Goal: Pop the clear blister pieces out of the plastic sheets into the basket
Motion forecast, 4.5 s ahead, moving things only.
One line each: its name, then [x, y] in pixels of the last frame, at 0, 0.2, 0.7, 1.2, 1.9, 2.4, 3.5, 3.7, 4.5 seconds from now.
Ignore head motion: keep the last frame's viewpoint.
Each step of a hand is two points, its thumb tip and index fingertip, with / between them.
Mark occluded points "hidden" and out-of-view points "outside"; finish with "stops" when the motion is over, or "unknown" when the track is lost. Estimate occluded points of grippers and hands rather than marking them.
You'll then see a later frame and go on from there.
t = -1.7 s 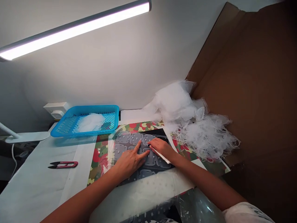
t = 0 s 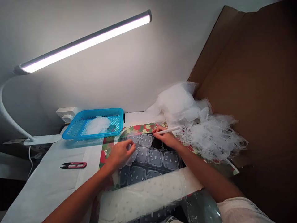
white pen-shaped craft knife: [167, 131] [155, 142] [157, 146] [176, 128] [158, 129] [158, 125] [143, 138] [141, 139] [153, 129]
clear blister piece: [146, 141] [146, 141] [146, 141] [155, 129] [147, 150] [145, 149] hidden hidden hidden
clear blister piece: [133, 139] [133, 139] [133, 139] [133, 139] [133, 139] [133, 139] [133, 139] [133, 139] [138, 131]
left hand: [133, 145]/[134, 147] [138, 154]/[140, 146] [134, 155]/[142, 149] [136, 153]/[140, 149] [146, 144]/[145, 142] [145, 143]/[141, 142] [125, 140]/[126, 141] [130, 154]/[130, 147] [129, 155]/[130, 147]
right hand: [154, 134]/[157, 136] [145, 146]/[149, 148] [146, 147]/[149, 150] [164, 127]/[165, 130] [147, 138]/[150, 138] [150, 130]/[154, 131] [133, 142]/[136, 144] [132, 143]/[135, 145] [145, 128]/[145, 130]

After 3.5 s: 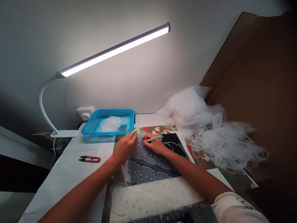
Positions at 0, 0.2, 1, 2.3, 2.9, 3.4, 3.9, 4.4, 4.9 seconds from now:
white pen-shaped craft knife: [153, 139] [151, 140] [163, 132] [158, 125] [162, 136] [158, 137] [165, 136] [156, 117] [193, 143]
clear plastic blister sheet: [149, 168] [149, 168] [149, 168] [149, 168] [149, 168] [149, 168] [149, 168] [149, 168] [157, 165]
clear blister piece: [140, 139] [140, 139] [150, 132] [141, 145] [140, 148] [139, 151] [139, 146] hidden hidden
left hand: [136, 140]/[137, 141] [140, 154]/[140, 147] [138, 155]/[140, 147] [145, 142]/[144, 137] [146, 145]/[141, 143] [146, 152]/[143, 143] [145, 145]/[140, 140] [144, 128]/[149, 121] [162, 156]/[166, 148]
right hand: [144, 142]/[147, 144] [142, 143]/[145, 145] [156, 130]/[155, 132] [149, 130]/[152, 132] [149, 144]/[151, 145] [147, 140]/[146, 143] [153, 140]/[152, 142] [148, 123]/[152, 123] [177, 142]/[180, 144]

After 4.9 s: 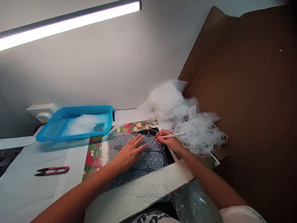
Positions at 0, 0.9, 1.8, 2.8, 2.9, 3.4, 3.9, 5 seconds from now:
white pen-shaped craft knife: [172, 136] [168, 147] [186, 141] [169, 130] [169, 130] [161, 142] [154, 149] [167, 130]
clear blister piece: [155, 143] [155, 143] [162, 135] [155, 144] [153, 144] hidden hidden hidden
clear blister piece: [145, 158] [145, 158] [145, 158] [145, 158] [145, 158] [145, 158] [145, 158] [146, 144]
left hand: [143, 153]/[147, 144] [150, 166]/[154, 151] [153, 138]/[154, 144] [155, 141]/[151, 144] [153, 142]/[147, 144] [136, 156]/[141, 149] [137, 160]/[142, 152] [147, 142]/[144, 144]
right hand: [157, 137]/[160, 138] [157, 149]/[159, 151] [170, 137]/[172, 141] [160, 133]/[162, 136] [160, 133]/[162, 136] [151, 143]/[153, 145] [146, 149]/[147, 152] [153, 136]/[157, 137]

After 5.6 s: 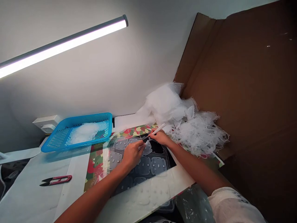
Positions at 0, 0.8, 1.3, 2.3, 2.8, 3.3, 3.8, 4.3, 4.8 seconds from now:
white pen-shaped craft knife: [157, 130] [144, 147] [142, 148] [158, 140] [145, 129] [147, 127] [144, 135] [129, 145] [130, 145]
left hand: [144, 145]/[144, 149] [128, 161]/[132, 152] [129, 164]/[132, 152] [129, 134]/[132, 149] [133, 145]/[134, 148] [129, 148]/[132, 146] [96, 120]/[91, 120] [120, 163]/[120, 153] [119, 163]/[120, 151]
right hand: [149, 135]/[153, 137] [135, 151]/[138, 152] [132, 150]/[135, 152] [142, 141]/[144, 143] [135, 138]/[139, 138] [138, 133]/[142, 134] [132, 141]/[135, 142] [121, 149]/[124, 149] [121, 149]/[123, 151]

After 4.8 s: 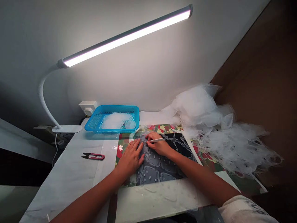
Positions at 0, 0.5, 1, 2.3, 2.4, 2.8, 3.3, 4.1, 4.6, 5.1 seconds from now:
white pen-shaped craft knife: [155, 141] [180, 126] [172, 132] [190, 136] [195, 139] [195, 138] [203, 144] [200, 166] [219, 146] [210, 147]
clear plastic blister sheet: [159, 168] [159, 168] [159, 168] [159, 168] [159, 168] [162, 165] [160, 154] stops
clear blister piece: [145, 140] [159, 128] [148, 143] [144, 133] [128, 120] [130, 123] stops
clear blister piece: [185, 168] [185, 168] [185, 168] [185, 168] [185, 168] [185, 168] [185, 168] [185, 168] [192, 135] [181, 153]
left hand: [142, 154]/[144, 144] [145, 151]/[144, 145] [155, 141]/[155, 141] [143, 130]/[141, 126] [131, 115]/[128, 111] [162, 162]/[166, 149] [165, 159]/[169, 152] [173, 177]/[180, 163] [175, 180]/[179, 164] [186, 150]/[179, 151]
right hand: [146, 142]/[148, 145] [168, 125]/[169, 128] [156, 137]/[160, 140] [173, 136]/[174, 138] [179, 138]/[178, 140] [179, 138]/[181, 140] [185, 145]/[187, 147] [184, 162]/[185, 165] [203, 140]/[203, 144] [191, 147]/[194, 151]

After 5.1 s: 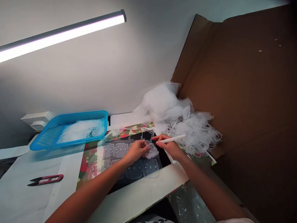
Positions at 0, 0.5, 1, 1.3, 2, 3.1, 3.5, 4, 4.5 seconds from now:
white pen-shaped craft knife: [171, 139] [160, 134] [165, 131] [167, 133] [150, 154] [158, 144] [150, 133] [152, 131] [162, 132]
clear blister piece: [151, 151] [150, 152] [148, 153] [128, 162] hidden hidden hidden hidden hidden
clear blister piece: [136, 149] [136, 149] [136, 149] [136, 149] [136, 149] [136, 150] [139, 154] [140, 153] [118, 134]
left hand: [153, 146]/[149, 149] [150, 148]/[147, 151] [146, 150]/[143, 153] [132, 151]/[135, 154] [131, 171]/[138, 160] [140, 142]/[139, 149] [140, 148]/[138, 151] [138, 149]/[135, 153] [115, 126]/[116, 130]
right hand: [156, 143]/[160, 146] [153, 139]/[154, 141] [155, 137]/[158, 138] [153, 137]/[156, 140] [141, 156]/[143, 159] [144, 146]/[147, 149] [139, 143]/[141, 143] [144, 136]/[146, 138] [149, 135]/[150, 137]

